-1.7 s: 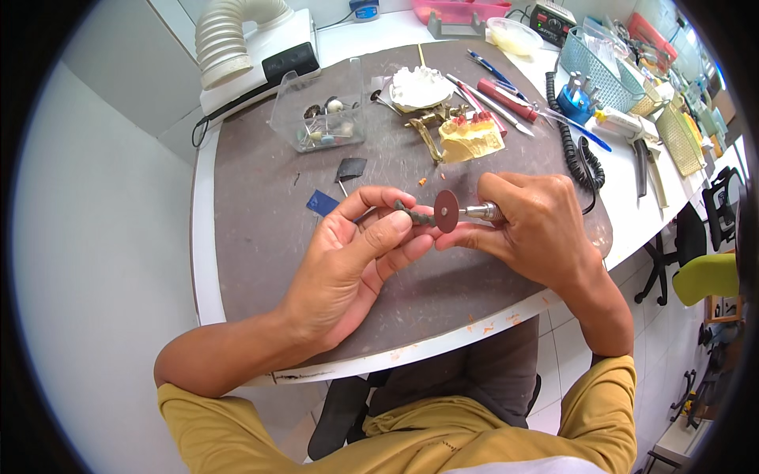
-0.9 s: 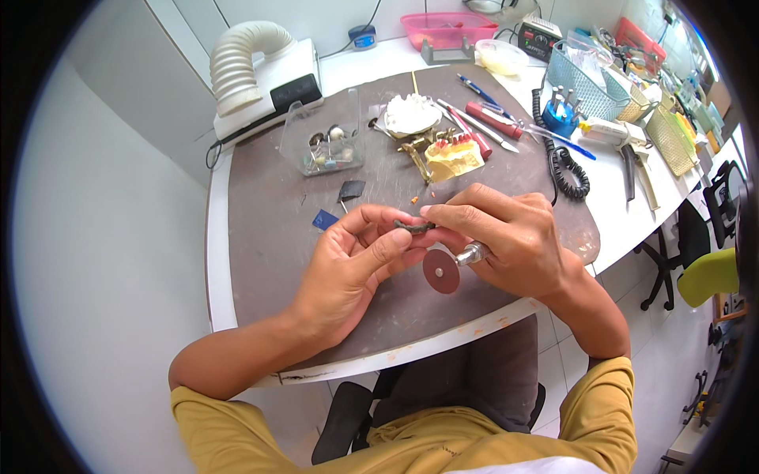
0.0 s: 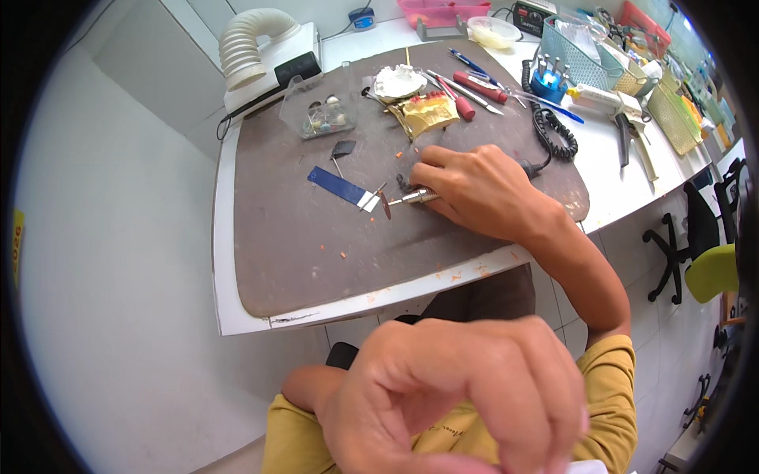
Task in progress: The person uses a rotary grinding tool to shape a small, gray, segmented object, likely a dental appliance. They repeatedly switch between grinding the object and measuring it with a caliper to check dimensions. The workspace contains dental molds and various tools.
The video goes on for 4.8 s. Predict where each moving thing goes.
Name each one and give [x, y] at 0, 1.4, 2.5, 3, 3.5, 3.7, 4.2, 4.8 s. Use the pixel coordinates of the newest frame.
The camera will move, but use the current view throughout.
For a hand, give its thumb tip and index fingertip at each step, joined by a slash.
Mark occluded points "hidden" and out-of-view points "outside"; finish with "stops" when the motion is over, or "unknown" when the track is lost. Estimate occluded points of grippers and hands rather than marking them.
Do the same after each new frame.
rotary handpiece with red-brown grinding disc: [427, 194] [528, 58] [561, 6] [471, 152] [456, 175] [456, 175] [472, 161] [471, 182]
gray segmented metal dental bridge: [403, 181] [394, 170] [396, 179] [391, 174] [397, 180] [398, 180] [397, 187] [404, 199]
left hand: outside/[514, 469] [387, 168]/[392, 163] [390, 173]/[397, 163] [382, 173]/[388, 164] [387, 179]/[392, 169] [387, 176]/[393, 167] [387, 171]/[408, 166] [396, 182]/[419, 184]
right hand: [437, 194]/[432, 178] [496, 62]/[489, 39] outside [425, 190]/[471, 153] [421, 209]/[467, 175] [423, 207]/[469, 175] [429, 197]/[479, 166] [430, 217]/[484, 186]

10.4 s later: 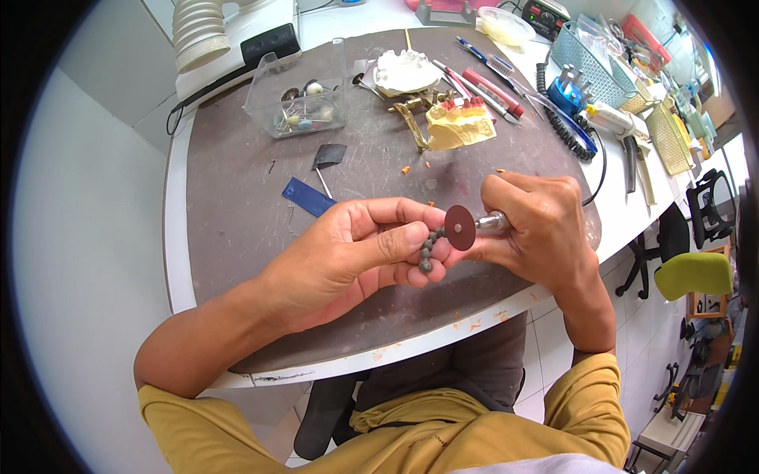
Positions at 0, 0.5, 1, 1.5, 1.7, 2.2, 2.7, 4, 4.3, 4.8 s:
rotary handpiece with red-brown grinding disc: [495, 223] [494, 223] [496, 223] [498, 221] [498, 223] [504, 223] [500, 228] [509, 218] [495, 226] [491, 233]
left hand: [428, 223]/[446, 222] [430, 223]/[450, 225] [429, 222]/[451, 226] [430, 220]/[448, 225] [430, 223]/[448, 223] [430, 243]/[445, 224] [426, 239]/[446, 225] [432, 240]/[441, 223] [429, 257]/[435, 240] [431, 259]/[432, 244]
right hand: [448, 251]/[506, 218] [448, 253]/[506, 220] [448, 253]/[506, 220] [448, 253]/[509, 217] [449, 252]/[508, 218] [448, 276]/[519, 220] [448, 280]/[514, 224] [452, 277]/[521, 219] [442, 278]/[510, 225] [437, 273]/[504, 229]

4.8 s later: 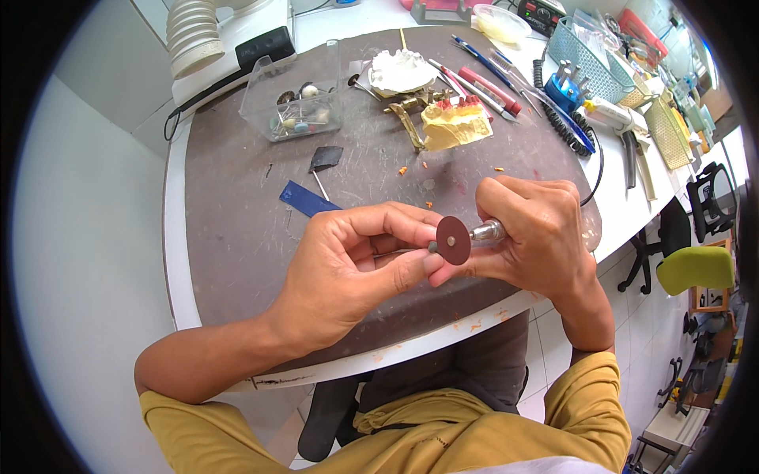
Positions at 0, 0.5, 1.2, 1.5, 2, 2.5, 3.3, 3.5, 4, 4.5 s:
rotary handpiece with red-brown grinding disc: [490, 232] [490, 232] [503, 218] [501, 220] [499, 221] [499, 221] stops
left hand: [430, 260]/[430, 245] [431, 260]/[429, 252] [422, 231]/[441, 219] [421, 229]/[443, 219] [422, 234]/[441, 221] [420, 233]/[442, 222] [420, 234]/[442, 222] stops
right hand: [436, 273]/[502, 228] [437, 277]/[504, 226] [446, 273]/[518, 219] stops

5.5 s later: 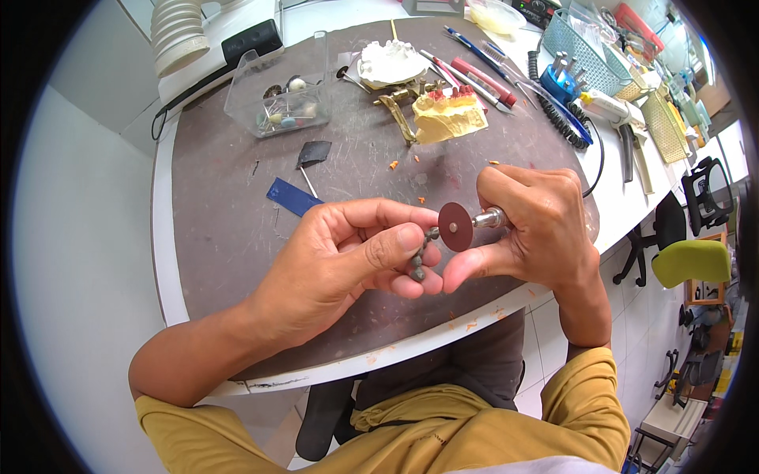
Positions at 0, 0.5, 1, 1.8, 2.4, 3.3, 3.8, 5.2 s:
rotary handpiece with red-brown grinding disc: [493, 217] [491, 219] [493, 218] [497, 218] [492, 226] [520, 168] [506, 224] [503, 231]
gray segmented metal dental bridge: [420, 251] [421, 255] [421, 253] [421, 253] [420, 252] [423, 235] [427, 262] [436, 272]
left hand: [411, 227]/[436, 224] [414, 229]/[438, 226] [416, 228]/[441, 227] [414, 225]/[440, 221] [411, 222]/[440, 221] [417, 218]/[437, 205] [413, 243]/[429, 226] [418, 253]/[434, 240]
right hand: [442, 283]/[511, 217] [441, 286]/[507, 218] [442, 282]/[508, 218] [445, 283]/[509, 216] [445, 283]/[509, 218] [502, 174]/[517, 166] [453, 290]/[521, 218] [448, 306]/[527, 229]

